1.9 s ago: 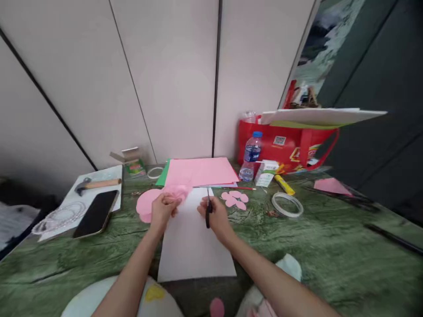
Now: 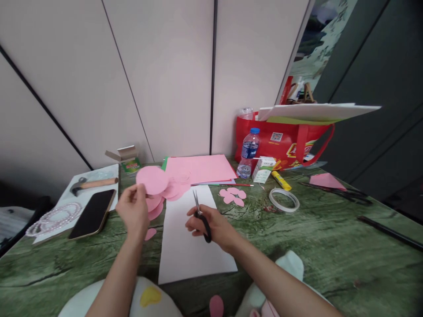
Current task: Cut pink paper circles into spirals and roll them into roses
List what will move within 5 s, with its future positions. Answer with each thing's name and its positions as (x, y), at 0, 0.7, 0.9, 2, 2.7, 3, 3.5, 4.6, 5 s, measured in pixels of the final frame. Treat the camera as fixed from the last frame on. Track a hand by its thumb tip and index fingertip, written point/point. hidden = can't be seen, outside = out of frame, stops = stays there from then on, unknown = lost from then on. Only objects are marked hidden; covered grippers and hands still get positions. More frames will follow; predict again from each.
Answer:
black-handled scissors: (201, 216) (212, 199) (202, 210) (200, 213) (199, 215) stops
pink paper circle: (152, 180) (191, 188) (174, 182) (181, 191) stops
left hand: (145, 186)/(147, 186) (190, 202)/(190, 213) (181, 197)/(183, 204) (191, 205)/(190, 217) (192, 204)/(186, 222) (192, 205)/(185, 223) (188, 204)/(181, 224) (191, 206)/(182, 224) (188, 205)/(178, 224)
right hand: (187, 220)/(189, 217) (197, 203)/(203, 198) (188, 215)/(192, 209) (185, 219)/(193, 215) (184, 223)/(191, 211) (185, 224)/(192, 212) (186, 223)/(193, 215) stops

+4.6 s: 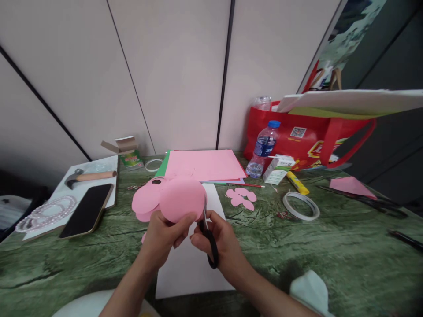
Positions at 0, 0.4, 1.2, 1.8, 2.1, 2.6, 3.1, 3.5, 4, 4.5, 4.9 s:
left hand: (195, 214)/(184, 235) (193, 213)/(180, 236) (196, 216)/(186, 239) (192, 213)/(178, 231) (190, 212)/(178, 229) (192, 211)/(192, 227) (194, 216)/(185, 234) (195, 215)/(187, 232) (195, 215)/(185, 232) (191, 214)/(181, 229) (189, 210)/(183, 224)

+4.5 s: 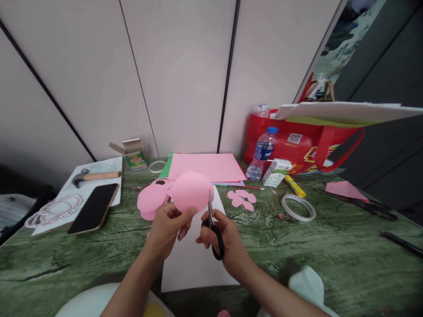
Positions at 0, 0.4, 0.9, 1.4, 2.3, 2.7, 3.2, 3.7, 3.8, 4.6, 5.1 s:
pink paper circle: (192, 192) (194, 190) (188, 198) (190, 199) (190, 196) (192, 195) (193, 206) (195, 195) (196, 195) (196, 193) (195, 191)
left hand: (198, 209)/(188, 223) (196, 205)/(190, 218) (200, 212)/(192, 227) (202, 213)/(192, 226) (200, 211)/(189, 225) (201, 209)/(196, 226) (203, 212)/(197, 228) (203, 208)/(200, 222) (202, 208)/(199, 224) (200, 207)/(196, 223) (197, 203)/(194, 217)
right hand: (198, 230)/(203, 222) (197, 229)/(202, 223) (193, 234)/(200, 225) (193, 233)/(200, 220) (195, 229)/(201, 224) (196, 227)/(201, 225) (198, 219)/(199, 231) (198, 223)/(205, 211) stops

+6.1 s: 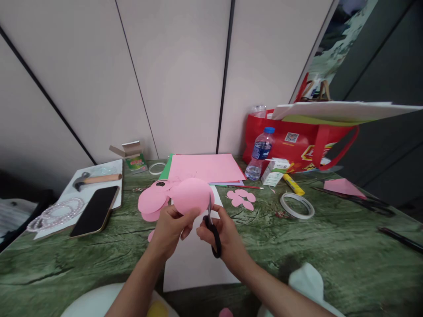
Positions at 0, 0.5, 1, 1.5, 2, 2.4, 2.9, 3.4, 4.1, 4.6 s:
black-handled scissors: (210, 223) (210, 222) (210, 222) (209, 223) (209, 222) (210, 222) (210, 223) (207, 226) (208, 226) (203, 229)
pink paper circle: (192, 196) (193, 194) (193, 192) (192, 197) (193, 197) (193, 195) (192, 193) (188, 195) (182, 191) (182, 192)
left hand: (201, 210)/(191, 225) (198, 207)/(189, 221) (197, 206)/(188, 217) (202, 210)/(194, 226) (201, 210)/(194, 226) (199, 208)/(192, 224) (197, 206)/(189, 219) (197, 205)/(193, 218) (189, 201)/(184, 211) (191, 202)/(193, 203)
right hand: (194, 232)/(205, 210) (197, 228)/(205, 211) (197, 229)/(204, 211) (194, 234)/(203, 211) (196, 230)/(206, 209) (196, 229)/(205, 210) (198, 228)/(204, 210) (193, 233)/(200, 214) (193, 234)/(203, 210) (189, 243)/(198, 211)

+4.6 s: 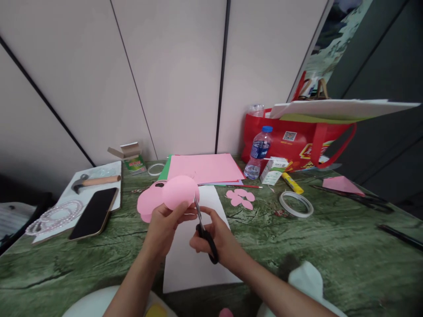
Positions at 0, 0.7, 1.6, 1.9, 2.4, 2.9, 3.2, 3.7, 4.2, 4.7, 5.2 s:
black-handled scissors: (202, 230) (205, 226) (207, 224) (207, 223) (208, 223) (207, 225) (204, 229) (206, 226) (206, 225) (207, 225) (204, 228)
pink paper circle: (180, 193) (186, 199) (187, 199) (187, 198) (189, 195) (192, 191) (186, 198) (189, 200) (188, 199) (188, 197) (186, 196)
left hand: (190, 202)/(192, 203) (194, 211)/(196, 208) (194, 213)/(194, 214) (194, 213)/(194, 216) (191, 210)/(191, 213) (190, 204)/(189, 214) (196, 211)/(190, 223) (198, 213)/(191, 226) (197, 212)/(189, 226) (194, 210)/(187, 223) (193, 206)/(191, 218)
right hand: (188, 244)/(197, 211) (191, 240)/(200, 208) (194, 232)/(200, 206) (194, 231)/(201, 206) (196, 231)/(202, 206) (194, 233)/(199, 209) (189, 240)/(197, 211) (191, 239)/(200, 207) (194, 232)/(200, 208) (194, 233)/(200, 209) (193, 237)/(195, 217)

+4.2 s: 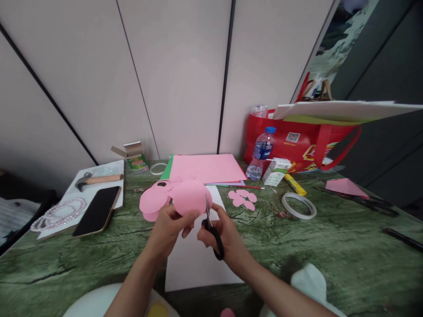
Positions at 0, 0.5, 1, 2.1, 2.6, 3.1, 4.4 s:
left hand: (199, 211)/(192, 225) (197, 210)/(190, 222) (196, 205)/(194, 217) (200, 211)/(191, 223) (196, 207)/(189, 219) (197, 206)/(194, 216) (201, 211)/(193, 221)
right hand: (196, 231)/(203, 208) (197, 232)/(202, 208) (195, 236)/(197, 216) (196, 234)/(202, 215) (198, 229)/(202, 211) (195, 233)/(201, 213) (198, 229)/(205, 208)

